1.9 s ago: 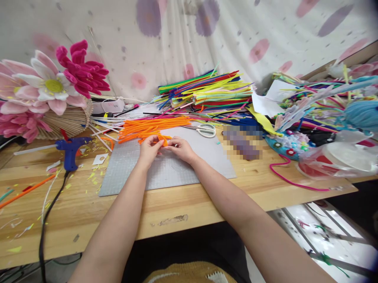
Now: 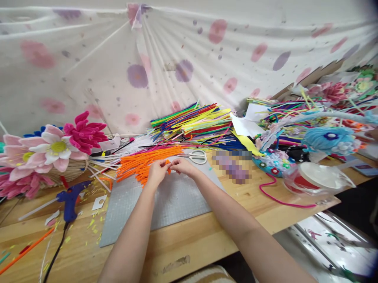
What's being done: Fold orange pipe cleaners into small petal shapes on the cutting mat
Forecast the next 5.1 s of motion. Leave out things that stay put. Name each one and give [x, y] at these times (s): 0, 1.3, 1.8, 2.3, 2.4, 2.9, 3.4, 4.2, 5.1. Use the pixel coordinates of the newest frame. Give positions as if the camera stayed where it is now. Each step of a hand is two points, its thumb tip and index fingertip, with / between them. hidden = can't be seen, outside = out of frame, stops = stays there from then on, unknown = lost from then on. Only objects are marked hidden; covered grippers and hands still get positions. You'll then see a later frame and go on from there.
orange pipe cleaner petal: [167, 164] [172, 166] [177, 161] [177, 164] [177, 165] [178, 163] [180, 164] [178, 167] [179, 169]
magenta pipe cleaner flower: [84, 133] [84, 133] [68, 139] [52, 146] [49, 148] [72, 148] [71, 151] [71, 151] [70, 154]
woven basket of pipe cleaner flowers: [53, 160] [53, 160] [53, 160] [51, 163] [49, 166] [39, 167] [44, 171] [44, 171] [31, 172]
right hand: [171, 168]/[173, 169] [175, 174]/[176, 173] [179, 168]/[181, 170] [179, 171]/[180, 173] [179, 171]/[180, 173] [181, 170]/[180, 170] [183, 168]/[182, 166] [183, 173]/[182, 168] [184, 169]/[187, 165]

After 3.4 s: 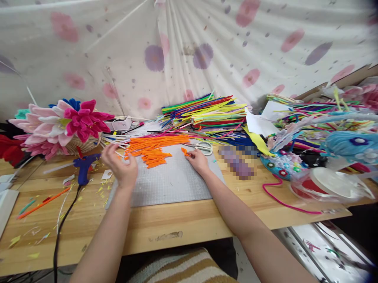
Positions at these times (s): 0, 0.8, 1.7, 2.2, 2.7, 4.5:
magenta pipe cleaner flower: [88, 121] [88, 121] [86, 125] [90, 135] [98, 137] [96, 116]
woven basket of pipe cleaner flowers: [66, 135] [66, 135] [54, 135] [57, 133] stops
left hand: [131, 157]/[118, 144] [149, 168]/[151, 161] [81, 141]/[72, 139] [82, 147]/[74, 143] [73, 150]/[91, 147] [87, 118]/[87, 120]

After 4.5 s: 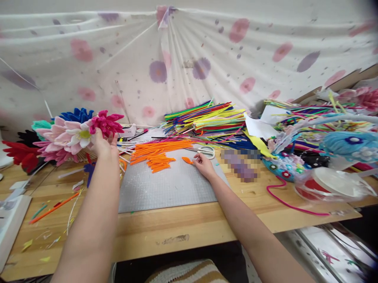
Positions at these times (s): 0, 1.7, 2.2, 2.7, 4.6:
magenta pipe cleaner flower: [106, 124] hidden hidden [138, 121] [212, 127]
woven basket of pipe cleaner flowers: [74, 140] hidden hidden [82, 139] [49, 141]
right hand: [194, 161]/[194, 159] [194, 157]/[195, 158] [194, 158]/[195, 159] [194, 158]/[195, 159] [194, 129]/[189, 142]

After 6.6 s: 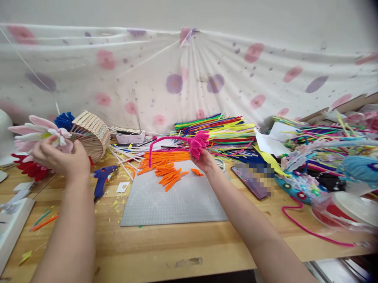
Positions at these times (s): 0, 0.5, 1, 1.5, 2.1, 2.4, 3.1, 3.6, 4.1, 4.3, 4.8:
magenta pipe cleaner flower: [198, 145] [187, 139] [149, 108] [116, 102] [118, 113] [104, 105] [107, 114] [110, 117] stops
woven basket of pipe cleaner flowers: [68, 141] [83, 141] [92, 144] [89, 143] [89, 144] [89, 144] [89, 145] stops
left hand: [80, 143]/[60, 138] [101, 143]/[102, 139] [117, 149]/[118, 149] [116, 150]/[117, 149] [116, 149]/[117, 148] [117, 149]/[117, 149] [117, 149]/[117, 148] [123, 153]/[124, 148] [161, 171]/[164, 167] [177, 177]/[178, 172] [167, 177]/[172, 172]
right hand: [195, 147]/[198, 148] [184, 140]/[186, 141] [149, 109]/[146, 110] [120, 102]/[124, 104] [121, 111]/[123, 111] [107, 100]/[114, 105] [106, 116]/[112, 118] [141, 133]/[143, 133] [197, 159]/[196, 160] [210, 162]/[209, 164] [203, 169]/[202, 169]

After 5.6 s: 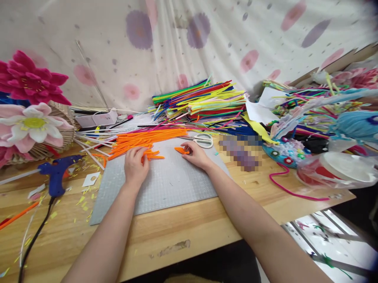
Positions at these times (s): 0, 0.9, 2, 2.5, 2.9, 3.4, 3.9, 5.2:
short orange pipe cleaner pieces: hidden [147, 156] [162, 163] [155, 160] [152, 161] [169, 150] [165, 153] [151, 155]
short orange pipe cleaner: hidden hidden hidden hidden hidden [143, 163] [154, 163] [151, 155]
left hand: [145, 156]/[148, 149] [148, 155]/[150, 154] [165, 164]/[162, 162] [156, 159]/[150, 156] [156, 159]/[151, 157] [145, 165]/[143, 165] [149, 155]/[145, 155] [148, 150]/[144, 151]
right hand: [183, 155]/[180, 147] [190, 145]/[187, 138] [160, 156]/[159, 152] [159, 156]/[159, 151] [157, 163]/[153, 159] [171, 149]/[170, 145] [166, 151]/[166, 144] [157, 159]/[148, 150]

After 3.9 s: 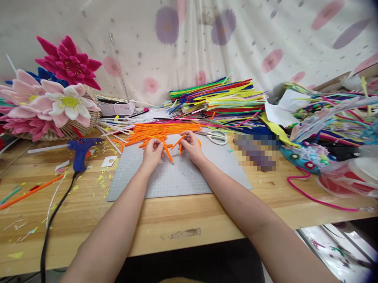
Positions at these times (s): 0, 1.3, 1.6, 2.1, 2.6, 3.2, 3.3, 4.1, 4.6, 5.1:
short orange pipe cleaner pieces: [180, 143] [167, 144] [167, 144] [169, 146] [165, 144] [161, 144] [161, 144] [160, 143] [159, 144] [163, 133]
short orange pipe cleaner: [168, 152] [166, 143] [167, 145] [169, 146] [165, 144] [161, 144] [161, 144] [160, 143] [159, 144] [163, 133]
left hand: [164, 143]/[161, 143] [164, 138]/[160, 139] [162, 138]/[159, 136] [168, 139]/[170, 142] [159, 135]/[160, 136] [156, 135]/[157, 135] [154, 134]/[155, 135] [152, 133]/[152, 134] [152, 128]/[157, 131] unknown
right hand: [181, 141]/[181, 135] [172, 148]/[164, 139] [169, 146]/[164, 139] [165, 147]/[163, 146] [165, 145]/[166, 145] [168, 147]/[169, 151] [166, 147]/[169, 152] [167, 148]/[169, 153] [161, 147]/[161, 152] [168, 142]/[167, 146]

